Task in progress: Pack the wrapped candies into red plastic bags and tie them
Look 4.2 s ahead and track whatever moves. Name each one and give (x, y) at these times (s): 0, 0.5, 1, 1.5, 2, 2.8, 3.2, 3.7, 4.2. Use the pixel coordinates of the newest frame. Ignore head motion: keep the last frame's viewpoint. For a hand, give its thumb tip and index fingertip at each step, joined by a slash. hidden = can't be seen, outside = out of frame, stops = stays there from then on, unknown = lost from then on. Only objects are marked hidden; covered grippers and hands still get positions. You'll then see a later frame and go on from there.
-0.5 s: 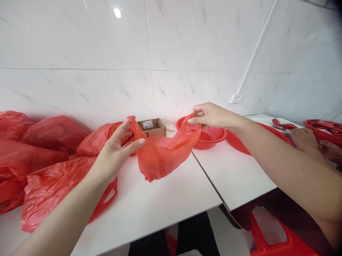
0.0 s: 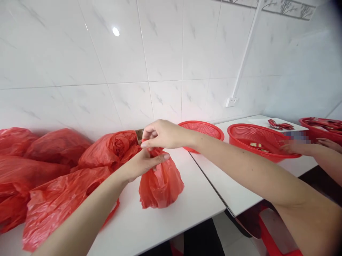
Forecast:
red plastic bag of red candies: (160, 181) (151, 181) (162, 182) (158, 188) (170, 184) (172, 192) (173, 196) (175, 197) (170, 195)
left hand: (168, 158)/(167, 152) (157, 155)/(156, 164) (147, 169)/(153, 168) (139, 173)/(144, 173) (153, 184)/(158, 185) (158, 181)/(162, 184) (162, 185)/(167, 185) (163, 190)/(167, 187) (151, 188)/(152, 202)
right hand: (142, 147)/(146, 147) (158, 156)/(158, 151) (158, 154)/(151, 154) (174, 166)/(176, 176) (187, 166)/(185, 172) (182, 169)/(179, 170) (179, 177)/(174, 175) (180, 178)/(176, 178) (190, 172)/(188, 179)

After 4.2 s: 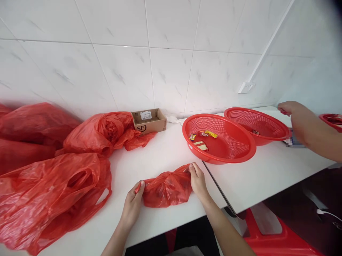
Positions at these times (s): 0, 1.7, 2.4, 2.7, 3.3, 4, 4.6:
large stuffed red plastic bag: (53, 199) (53, 199) (53, 199) (53, 199) (77, 198) (79, 196) (39, 204)
right hand: (191, 164)/(189, 172) (167, 192)/(169, 189) (165, 189)/(169, 188) (164, 190)/(165, 190) (114, 193)/(111, 188) (112, 182)/(117, 170) (162, 162)/(161, 164)

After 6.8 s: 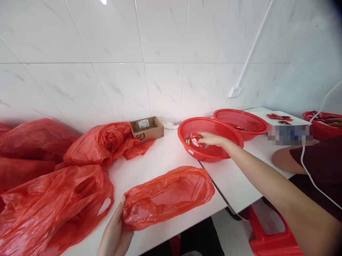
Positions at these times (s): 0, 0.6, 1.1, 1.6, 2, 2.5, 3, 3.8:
small red plastic bag: (168, 196) (172, 198) (168, 190) (162, 185) (162, 178) (164, 180) (173, 188) (174, 190)
red and white candy packet: hidden (180, 160) (174, 182) (176, 180) (178, 182) (174, 177) (169, 188) (171, 190)
left hand: (127, 200)/(132, 193) (132, 197)/(137, 192) (140, 197)/(143, 190) (148, 196)/(151, 191) (134, 177)/(139, 174) (138, 193)/(152, 185) (141, 197)/(154, 193) (153, 206)/(152, 189)

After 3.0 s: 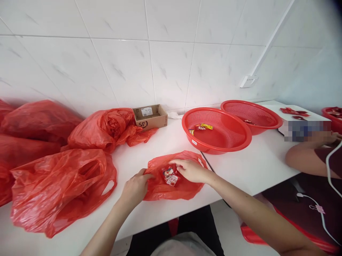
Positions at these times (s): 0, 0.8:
left hand: (142, 182)/(155, 179) (154, 191)/(154, 175)
right hand: (178, 166)/(169, 161) (174, 180)/(170, 164)

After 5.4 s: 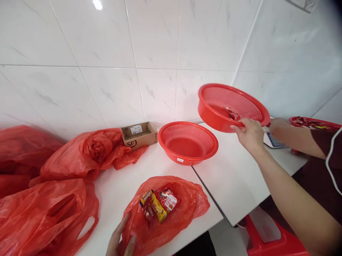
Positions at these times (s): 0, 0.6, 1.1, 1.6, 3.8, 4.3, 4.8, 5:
red plastic colander basket: (233, 109) (140, 157) (190, 143) (198, 146) stops
small red plastic bag: hidden hidden (164, 213) (156, 207) hidden outside (126, 233) (114, 241)
right hand: (233, 125)/(236, 124) (174, 175)/(171, 177) (195, 165)/(191, 161) (172, 203)/(162, 194) unknown

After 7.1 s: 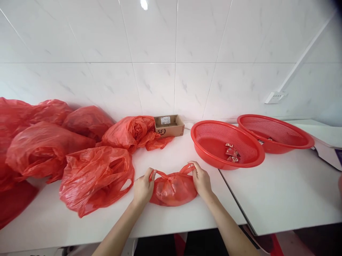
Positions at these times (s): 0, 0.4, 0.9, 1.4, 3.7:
small red plastic bag: (173, 188) (174, 193) (177, 194) (177, 193) hidden
left hand: (153, 172)/(154, 177) (165, 182)/(168, 174) (166, 185)/(170, 179) (148, 196)/(147, 210) outside
right hand: (194, 169)/(188, 165) (183, 180)/(176, 173) (185, 179)/(179, 174) (211, 175)/(214, 184) (184, 194)/(186, 191)

